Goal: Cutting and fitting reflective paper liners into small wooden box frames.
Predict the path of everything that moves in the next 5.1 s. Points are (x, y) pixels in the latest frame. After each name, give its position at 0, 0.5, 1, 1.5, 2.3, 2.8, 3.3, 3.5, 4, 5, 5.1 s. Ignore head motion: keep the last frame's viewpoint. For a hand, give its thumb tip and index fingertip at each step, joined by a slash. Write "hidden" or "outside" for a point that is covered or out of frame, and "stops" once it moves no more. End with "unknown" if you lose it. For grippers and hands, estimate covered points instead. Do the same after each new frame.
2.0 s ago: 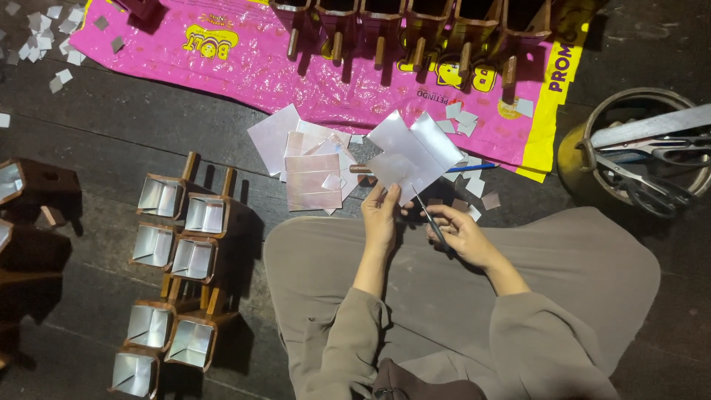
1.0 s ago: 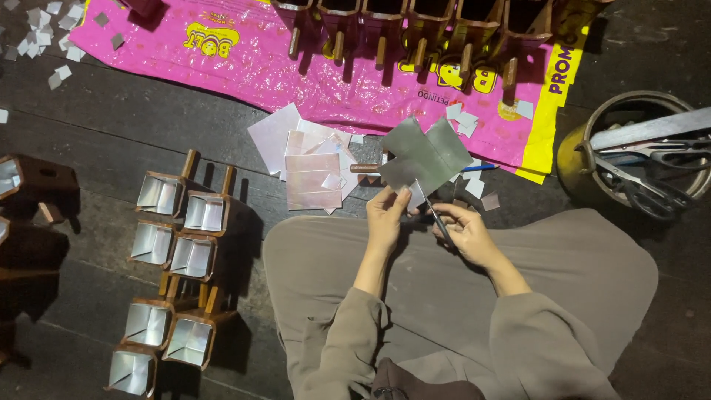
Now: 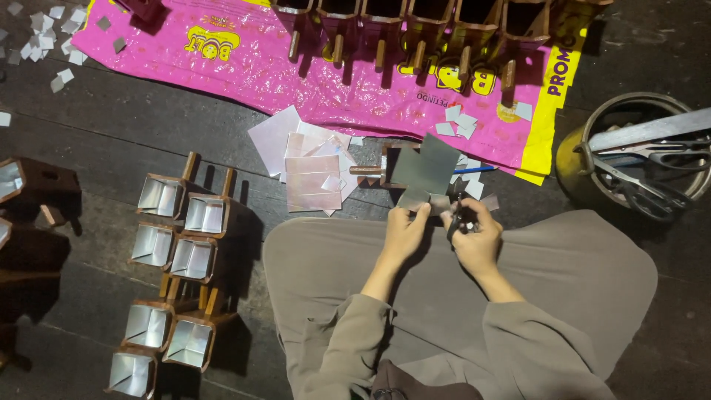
silver reflective liner sheet: (424, 172) (431, 177) (394, 157) (397, 160) (395, 162) (378, 172) (377, 171) (378, 170) (386, 170) (389, 168) (398, 171)
black-handled scissors: (457, 213) (447, 220) (479, 199) (449, 213) (443, 212) (430, 222) (429, 220) (430, 219) (433, 218) (435, 220) (439, 221)
left hand: (426, 203)/(431, 211) (414, 199)/(416, 199) (387, 187)/(391, 185) (380, 189)/(384, 187) (374, 187)/(379, 186) (386, 180)/(380, 187) (383, 183)/(385, 179) (385, 180)/(385, 180) (392, 186)/(388, 178) (396, 184)/(395, 181) (405, 189)/(405, 193)
right hand: (445, 215)/(460, 205) (452, 220)/(440, 218) (460, 199)/(488, 180) (436, 223)/(440, 198) (433, 225)/(437, 200) (424, 243)/(424, 214) (430, 236)/(424, 210) (431, 234)/(424, 210) (434, 232)/(428, 210) stops

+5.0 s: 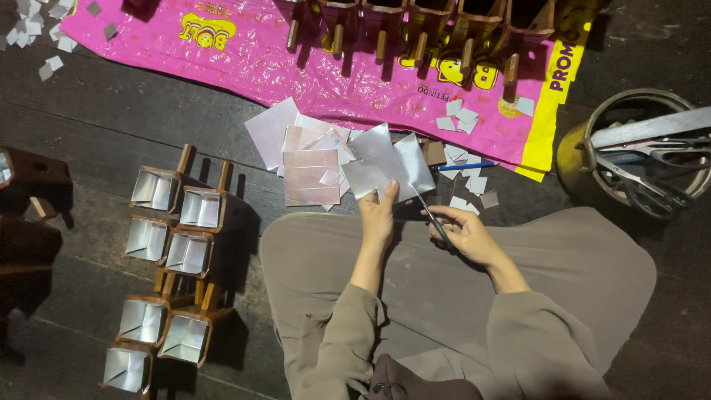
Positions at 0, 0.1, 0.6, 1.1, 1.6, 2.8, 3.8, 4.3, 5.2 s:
silver reflective liner sheet: (388, 166) (396, 169) (397, 168) (400, 161) (397, 157) (401, 152) (405, 151) stops
left hand: (394, 182)/(393, 179) (403, 187)/(403, 191) (405, 185)/(405, 186) (416, 190)/(407, 189) (388, 182)/(389, 180) (394, 180)/(392, 177) (395, 181)/(393, 178) (405, 181)/(403, 182) (401, 182)/(401, 188)

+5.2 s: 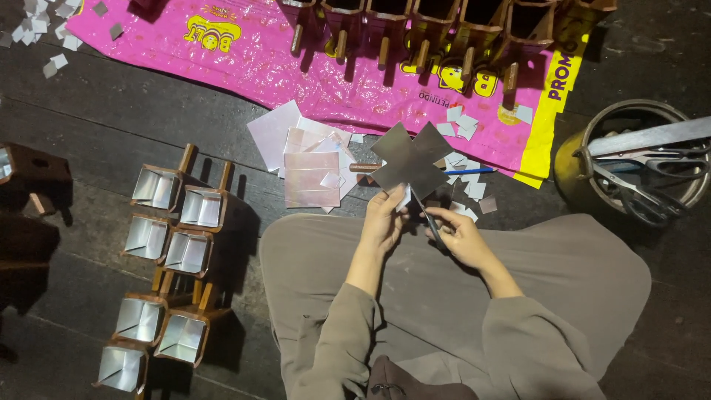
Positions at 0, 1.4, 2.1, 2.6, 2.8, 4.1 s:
silver reflective liner sheet: (410, 161) (513, 165) (459, 170) (401, 184) stops
black-handled scissors: (429, 219) (480, 201) (443, 216) (420, 222) (424, 218) (477, 205)
wooden box frame with peg handle: hidden (398, 166) (384, 160) (323, 158) (327, 153) (336, 165)
left hand: (402, 187)/(402, 193) (435, 220)/(441, 197) (378, 189)/(374, 182) (333, 188)/(329, 177) (338, 184)/(333, 171) (378, 203)/(370, 194)
right hand: (426, 235)/(425, 210) (480, 188)/(481, 194) (438, 198)/(440, 200) (407, 218)/(415, 212) (411, 227)/(416, 201) (424, 210)/(426, 182)

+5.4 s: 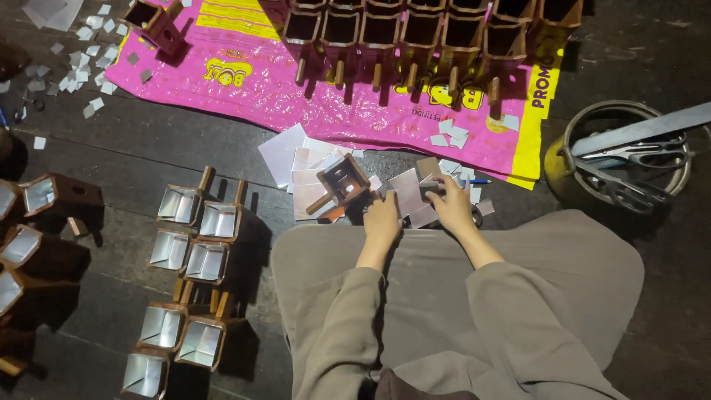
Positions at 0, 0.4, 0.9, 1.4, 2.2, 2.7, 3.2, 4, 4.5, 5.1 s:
silver reflective liner sheet: (411, 198) (412, 200) (416, 208) (421, 210) (420, 208) (420, 206) (418, 206) (419, 211) (410, 206) (419, 196)
small grey square folding template: (430, 187) (420, 193) (423, 199) (429, 203) (428, 202) (429, 198) (425, 200) (418, 205) (413, 208) (419, 198)
left hand: (400, 224)/(390, 194) (401, 225)/(388, 205) (415, 231)/(419, 200) (416, 224)/(406, 204) (415, 221)/(411, 201) (418, 219)/(414, 201) (418, 218)/(414, 204) (414, 207)/(412, 188) (390, 189)/(386, 186) (406, 205)/(401, 190)
right hand: (427, 195)/(432, 180) (432, 194)/(429, 180) (431, 205)/(432, 189) (433, 204)/(435, 196) (436, 207)/(434, 194) (435, 206)/(432, 195) (431, 202)/(431, 198) (422, 202)/(418, 197) (419, 211)/(423, 196) (444, 197)/(446, 189)

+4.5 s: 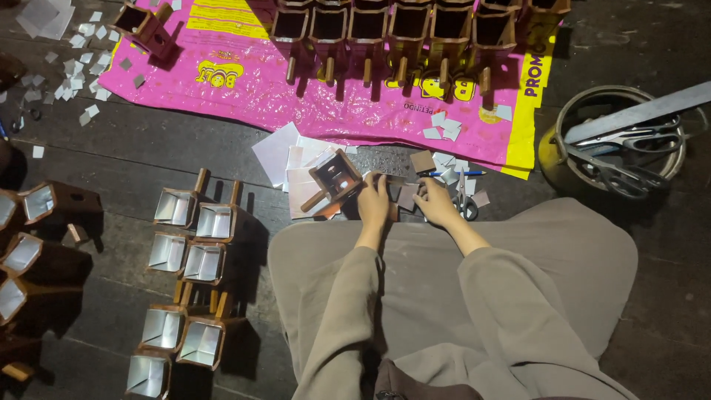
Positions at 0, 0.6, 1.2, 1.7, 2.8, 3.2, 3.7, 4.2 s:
silver reflective liner sheet: (404, 193) (414, 183) (422, 187) (423, 186) (417, 187) stops
small grey square folding template: (408, 194) (413, 185) (415, 186) (416, 185) (419, 184) (420, 183) (418, 182) (409, 182)
left hand: (384, 177)/(380, 174) (401, 192)/(395, 178) (407, 200)/(410, 179) (411, 199)/(413, 180) (408, 187)/(415, 180) (408, 191)/(414, 179) (412, 191)/(412, 178) (397, 177)/(392, 167)
right hand: (414, 198)/(419, 183) (440, 184)/(442, 175) (438, 184)/(436, 173) (440, 183)/(437, 173) (424, 188)/(420, 179) (432, 184)/(428, 176) (435, 181)/(430, 177) (431, 171)/(435, 160)

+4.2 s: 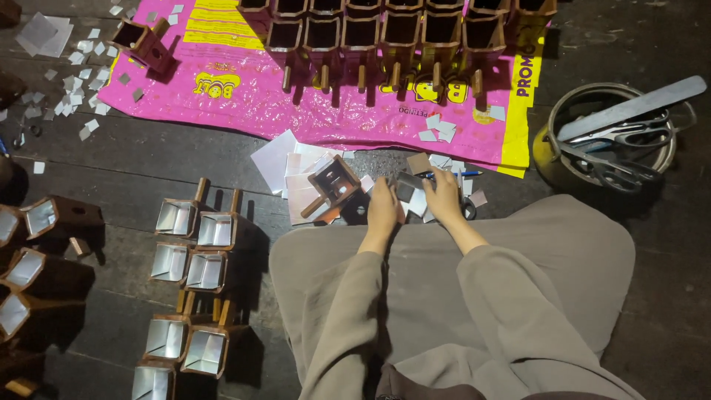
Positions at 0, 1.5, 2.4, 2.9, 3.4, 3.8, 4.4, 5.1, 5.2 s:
left hand: (392, 186)/(387, 177) (411, 211)/(406, 190) (412, 209)/(406, 190) (406, 201)/(406, 191) (411, 207)/(406, 189) (407, 198)/(395, 189) (407, 214)/(405, 194) stops
right hand: (425, 179)/(429, 168) (429, 192)/(425, 180) (429, 193)/(425, 181) (420, 192)/(414, 184) (426, 189)/(432, 180) (415, 208)/(424, 186) (432, 190)/(431, 184) stops

